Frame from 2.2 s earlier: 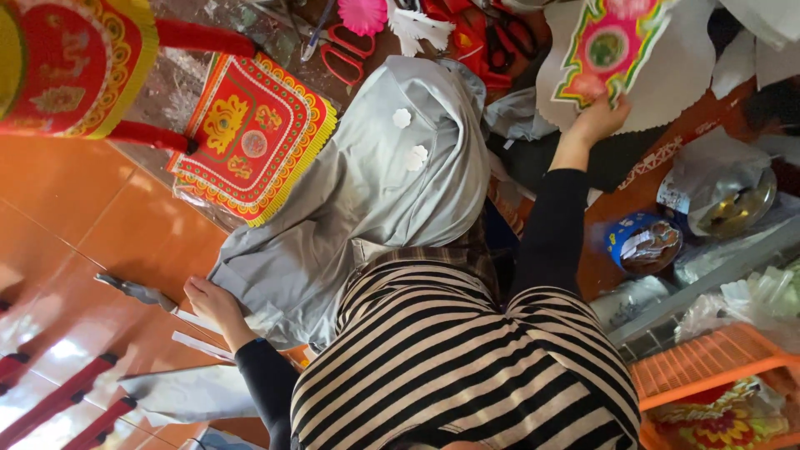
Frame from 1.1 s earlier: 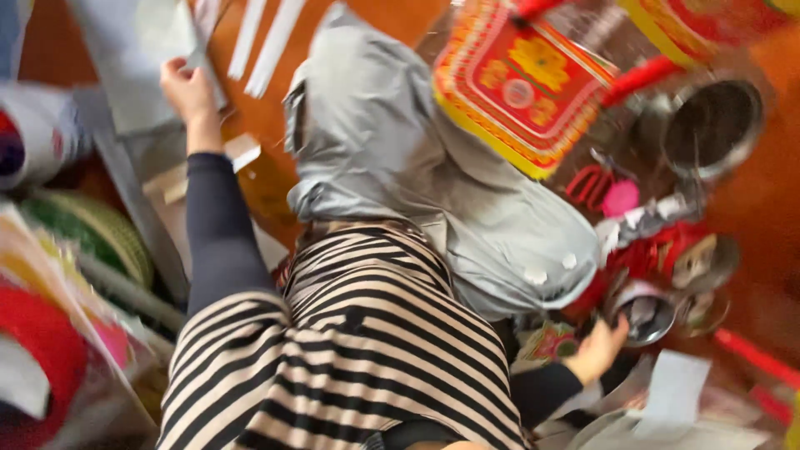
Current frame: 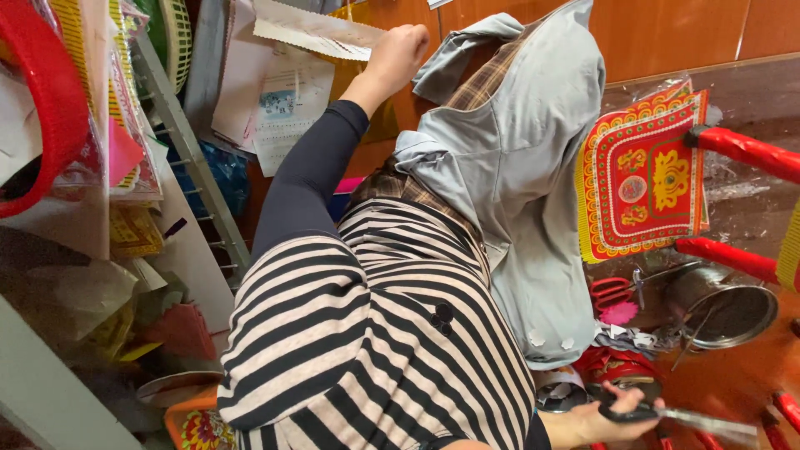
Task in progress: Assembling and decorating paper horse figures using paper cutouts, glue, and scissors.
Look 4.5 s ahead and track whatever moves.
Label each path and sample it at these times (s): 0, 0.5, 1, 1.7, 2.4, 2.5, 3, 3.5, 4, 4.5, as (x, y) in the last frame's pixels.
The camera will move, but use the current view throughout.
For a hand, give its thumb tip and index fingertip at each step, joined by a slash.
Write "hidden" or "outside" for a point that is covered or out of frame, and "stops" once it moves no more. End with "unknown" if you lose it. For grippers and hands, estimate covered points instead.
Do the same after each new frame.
black-handled pinking shears: (662, 414) (522, 307) (564, 226) (551, 420) outside outside outside (628, 329) (587, 318) (570, 295)
white rectangular paper sheets: hidden hidden hidden outside outside outside outside (601, 286) outside outside
cream paper offcut with zigzag edge: (319, 31) (383, 128) stops
left hand: (421, 40)/(419, 40) (603, 105)/(611, 105) (569, 235)/(592, 226) (615, 248)/(645, 243) (608, 230)/(630, 226) (606, 230)/(627, 228) (635, 345)/(672, 360) (600, 266)/(608, 273) (798, 144)/outside (760, 138)/outside
right hand: (634, 394)/(654, 400) (510, 306)/(554, 296) (539, 264)/(576, 265) outside outside outside outside (641, 410)/(691, 428) (548, 339)/(626, 337) (535, 322)/(598, 294)

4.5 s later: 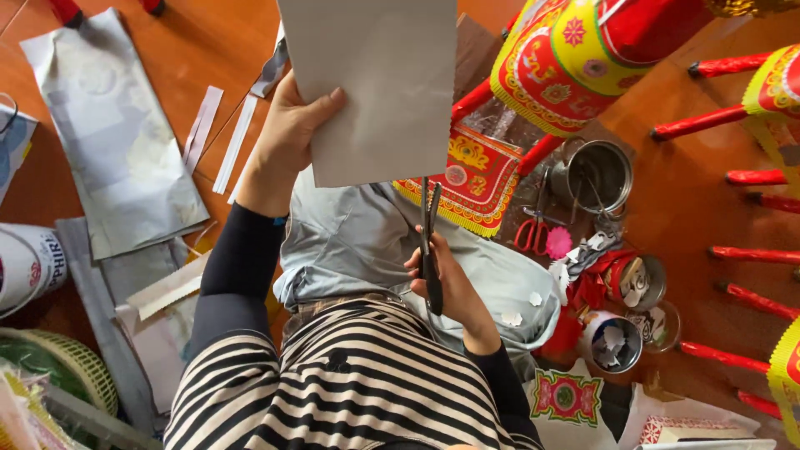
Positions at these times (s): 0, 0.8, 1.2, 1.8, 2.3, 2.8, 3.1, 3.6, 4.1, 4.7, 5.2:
black-handled pinking shears: (428, 247) (431, 227) (431, 226) (445, 224) (453, 225) (466, 224) (508, 217) (492, 221) (518, 219) (532, 212) (524, 211)
white rectangular paper sheets: (372, 81) (373, 96) (380, 96) (403, 90) (413, 101) (434, 130) (436, 151) (440, 144) (439, 171) (428, 185) (425, 168)
left hand: (338, 91)/(338, 64) (344, 103)/(344, 77) (350, 107)/(352, 82) (368, 118)/(374, 98) (380, 128)/(386, 112) (396, 151)/(404, 135) (397, 167)/(406, 160) (402, 167)/(413, 147) (402, 179)/(412, 166) (401, 195)/(410, 185) (402, 183)/(409, 174)
right hand: (408, 284)/(421, 229) (403, 267)/(420, 213) (399, 264)/(417, 216) (406, 260)/(419, 216) (407, 253)/(421, 217) (412, 245)/(430, 213) (433, 245)/(450, 201) (424, 234)/(447, 205) (443, 233)/(461, 199) (449, 222)/(469, 202) (446, 217)/(458, 208)

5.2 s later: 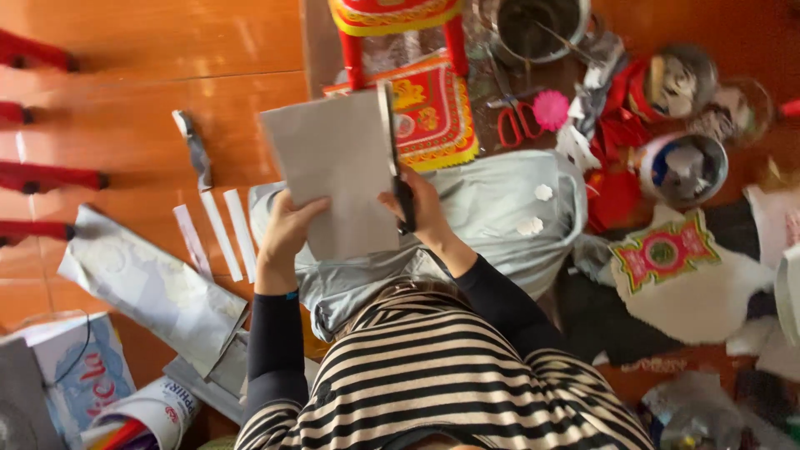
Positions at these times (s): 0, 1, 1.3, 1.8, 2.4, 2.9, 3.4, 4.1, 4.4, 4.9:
black-handled pinking shears: (396, 169) (739, 232) (704, 238) (665, 236) (702, 236) stops
white rectangular paper sheets: (338, 169) (740, 170) (766, 144) stops
long blue zigzag paper strip: hidden (424, 167) (407, 167) (402, 147) (419, 146) (392, 164) (430, 161) (539, 118) (450, 187) (499, 125)
bunch of blue and white zigzag strips: hidden hidden hidden hidden hidden hidden (344, 199) (261, 204) (250, 173) (250, 173)
left hand: (325, 201)/(326, 187) (386, 184)/(387, 176) (384, 184)/(382, 178) (400, 171)/(395, 170) (413, 175)/(408, 157) (379, 191)/(391, 172) (353, 206)/(353, 194) (306, 162)/(284, 138) (433, 186)/(441, 155) (377, 185)/(383, 169)
right hand: (383, 197)/(391, 178) (728, 236)/(750, 235) (674, 240)/(707, 241) (663, 230)/(673, 232) (446, 176)/(440, 172) (395, 192)/(407, 189) (501, 127)/(504, 133) (514, 147)/(530, 117) (453, 174)/(445, 161) (584, 83)/(574, 87)

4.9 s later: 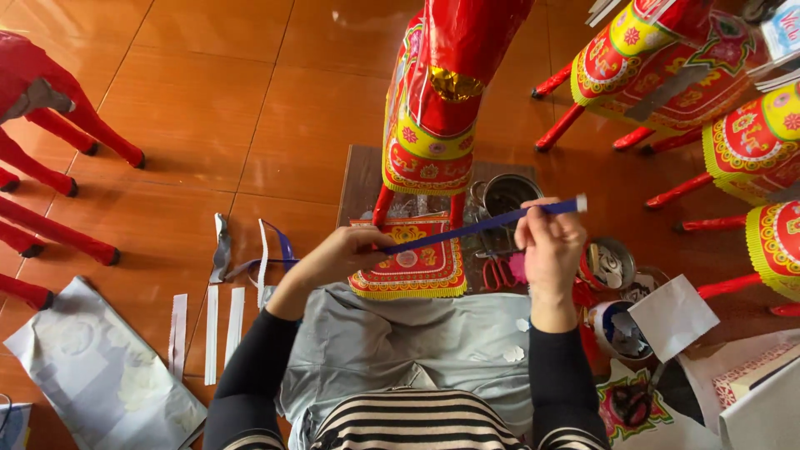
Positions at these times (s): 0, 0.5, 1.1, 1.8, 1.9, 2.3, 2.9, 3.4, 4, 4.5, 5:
long blue zigzag paper strip: (481, 225) (501, 141) (483, 81) (441, 87) (436, 85) (427, 85) (431, 75) (439, 75) (356, 95) (367, 92) (391, 90)
left hand: (387, 256)/(394, 246) (286, 135)/(285, 131) (269, 24)/(279, 40) (396, 40)/(401, 44) (403, 38)/(408, 43) (410, 35)/(413, 28) (396, 48)/(405, 39) (406, 44)/(426, 34) (345, 83)/(348, 64) (349, 84)/(350, 62) (372, 77)/(383, 68)
right hand: (534, 207)/(528, 209) (698, 147)/(696, 157) (685, 119)/(681, 125) (520, 59)/(515, 61) (506, 50)/(497, 55) (486, 48)/(482, 53) (498, 56)/(486, 39) (510, 62)/(485, 43) (470, 185)/(469, 192) (462, 41)/(454, 27) (457, 44)/(451, 51)

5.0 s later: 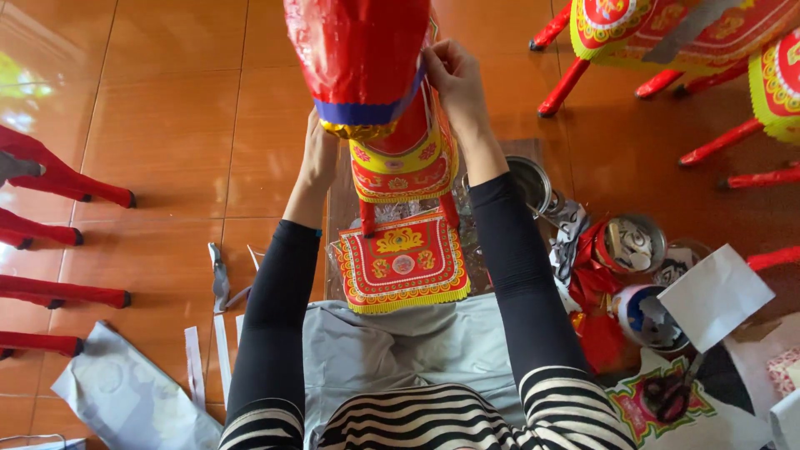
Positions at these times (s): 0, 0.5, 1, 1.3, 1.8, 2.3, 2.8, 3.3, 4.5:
narrow white paper strip: (244, 367) (244, 367) (244, 367) (244, 367) (244, 367) (228, 407) (227, 397) (229, 399) (356, 265)
narrow white paper strip: hidden hidden hidden hidden hidden hidden hidden (240, 396) (362, 265)
left hand: (335, 108)/(348, 93) (323, 103)/(342, 77) (263, 209)/(273, 196) (229, 354)/(229, 350) (234, 356)/(230, 353) (238, 347)/(229, 353) (236, 347)/(225, 353) (229, 345)/(224, 349) (355, 263)/(345, 253)
right hand: (427, 52)/(422, 60) (444, 91)/(416, 71) (460, 202)/(455, 197) (436, 301)/(432, 297) (420, 307)/(427, 314) (421, 306)/(421, 307) (419, 309)/(420, 308) (420, 310)/(419, 309) (379, 258)/(382, 252)

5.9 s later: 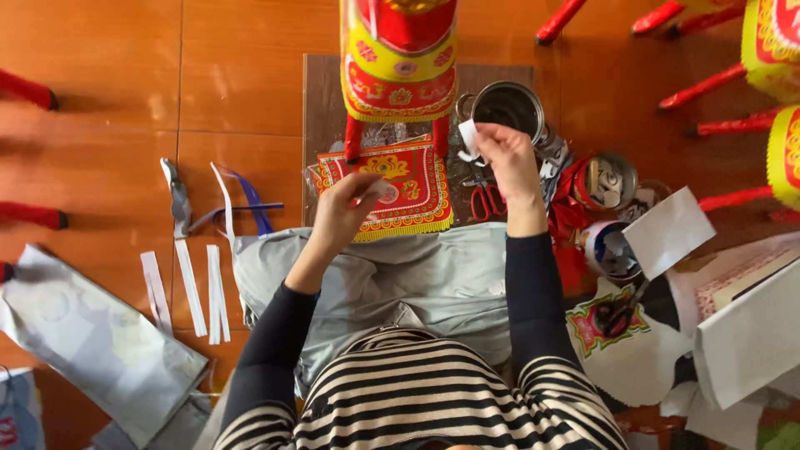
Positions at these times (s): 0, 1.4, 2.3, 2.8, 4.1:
narrow white paper strip: (469, 138) (406, 180) (457, 81) (452, 82) (448, 77)
narrow white paper strip: (379, 190) (380, 207) (366, 4) outside (378, 30)
left hand: (376, 194)/(377, 175) (384, 210)/(395, 192) outside outside outside
right hand: (477, 136)/(469, 130) (413, 206)/(391, 189) (490, 9)/outside (484, 7)/outside (477, 10)/outside

